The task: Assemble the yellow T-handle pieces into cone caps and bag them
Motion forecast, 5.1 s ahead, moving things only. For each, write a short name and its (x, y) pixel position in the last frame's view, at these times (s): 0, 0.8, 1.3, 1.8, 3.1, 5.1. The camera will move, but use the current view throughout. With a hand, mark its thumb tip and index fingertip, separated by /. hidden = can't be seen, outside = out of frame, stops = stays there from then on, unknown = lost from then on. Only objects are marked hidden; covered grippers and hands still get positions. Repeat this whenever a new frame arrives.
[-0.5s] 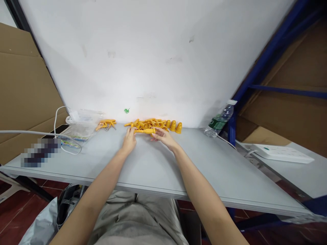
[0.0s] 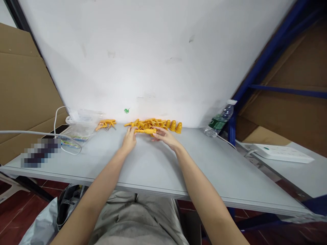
yellow T-handle with cone cap: (146, 131) (145, 131) (145, 131) (146, 127) (149, 120) (149, 120)
yellow T-handle corkscrew: hidden hidden hidden hidden (108, 124) (120, 128)
left hand: (134, 134)/(138, 128) (138, 133)/(139, 127) (138, 133)/(138, 128) (141, 134)/(137, 123) (113, 129)/(115, 124) (120, 132)/(122, 130)
right hand: (151, 132)/(151, 131) (151, 132)/(150, 126) (151, 131)/(150, 128) (154, 122)/(152, 126) (176, 131)/(175, 128) (176, 136)/(182, 128)

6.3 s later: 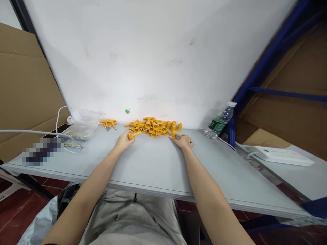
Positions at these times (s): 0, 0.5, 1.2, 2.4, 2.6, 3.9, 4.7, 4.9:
yellow cone cap: (174, 133) (177, 132) (157, 131) (152, 132) (153, 131) (150, 133) stops
left hand: (134, 138)/(133, 134) (133, 138)/(133, 133) (133, 138)/(134, 132) (132, 138)/(133, 131) (132, 137)/(133, 130) (134, 134)/(135, 126) (136, 136)/(136, 129) (137, 136)/(136, 129)
right hand: (170, 136)/(175, 136) (175, 134)/(178, 130) (157, 135)/(157, 128) (158, 134)/(154, 128) (156, 133)/(154, 130) (153, 127)/(156, 137) (154, 126)/(153, 135) (152, 131)/(150, 126)

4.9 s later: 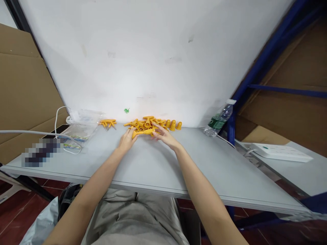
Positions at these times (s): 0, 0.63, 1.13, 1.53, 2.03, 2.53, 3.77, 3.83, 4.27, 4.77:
yellow T-handle corkscrew: (137, 133) (137, 133) (137, 133) (138, 134) (135, 128) (137, 111) (147, 119) stops
yellow cone cap: (149, 131) (149, 131) (149, 133) (151, 134) (145, 129) (146, 116) (151, 122) stops
left hand: (137, 135)/(136, 128) (137, 134)/(136, 128) (139, 136)/(137, 128) (140, 137)/(137, 129) (136, 133)/(133, 124) (129, 134)/(125, 121) (131, 138)/(130, 126) (131, 138)/(130, 126) (132, 138)/(131, 126) (132, 139)/(132, 130)
right hand: (152, 130)/(150, 126) (152, 127)/(150, 132) (151, 127)/(154, 135) (153, 125)/(157, 136) (146, 123)/(148, 131) (143, 113)/(145, 115) (146, 121)/(151, 121) (150, 118)/(153, 119) (171, 128)/(171, 125) (171, 132)/(171, 130)

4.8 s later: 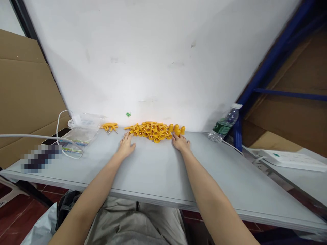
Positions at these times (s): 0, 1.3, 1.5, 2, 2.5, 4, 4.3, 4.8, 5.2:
yellow T-handle corkscrew: (108, 127) (115, 124) (117, 123) (117, 130) (125, 131) (135, 134) (136, 134) (139, 135) (139, 135)
yellow cone cap: (176, 129) (181, 129) (180, 132) (179, 133) (178, 131) (153, 132) (150, 134) stops
right hand: (173, 137)/(174, 134) (177, 133)/(183, 130) (175, 131)/(180, 129) (173, 132)/(178, 129) (174, 132)/(178, 127) (156, 135)/(154, 128) (153, 137)/(151, 130) (154, 132)/(155, 141) (152, 136)/(151, 133)

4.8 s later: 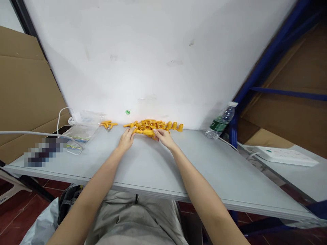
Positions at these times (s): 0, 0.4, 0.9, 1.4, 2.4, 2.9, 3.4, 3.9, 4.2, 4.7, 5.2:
yellow T-handle corkscrew: (138, 132) (138, 132) (139, 132) (140, 132) (139, 133) (138, 133) (137, 132) (151, 118) (158, 114) (154, 122) hidden
yellow cone cap: (149, 133) (149, 132) (151, 132) (151, 133) (150, 132) (149, 132) (148, 132) (161, 123) (163, 122) (158, 124) hidden
right hand: (153, 129)/(154, 138) (151, 133)/(150, 130) (156, 126)/(153, 134) (156, 124)/(153, 138) (151, 133)/(150, 126) (151, 132)/(149, 128) (150, 130)/(150, 133) (161, 124)/(163, 124) (160, 124)/(162, 119) unknown

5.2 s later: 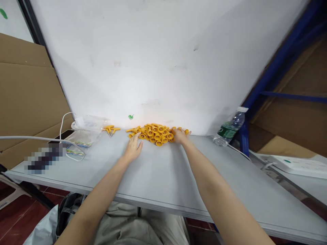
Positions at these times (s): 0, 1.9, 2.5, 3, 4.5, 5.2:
yellow cone cap: (179, 131) (181, 142) (184, 142) (183, 142) (182, 136) (160, 136)
yellow T-handle corkscrew: (115, 129) (115, 129) (115, 129) (114, 130) (120, 135) (137, 138)
left hand: (142, 141)/(141, 133) (140, 141)/(142, 143) (121, 137)/(122, 136) (113, 131)/(113, 128) (118, 136)/(120, 134) (138, 139)/(137, 136)
right hand: (174, 137)/(171, 129) (179, 139)/(179, 137) (181, 144)/(184, 142) (180, 144)/(182, 145) (181, 139)/(183, 135) (160, 139)/(158, 132)

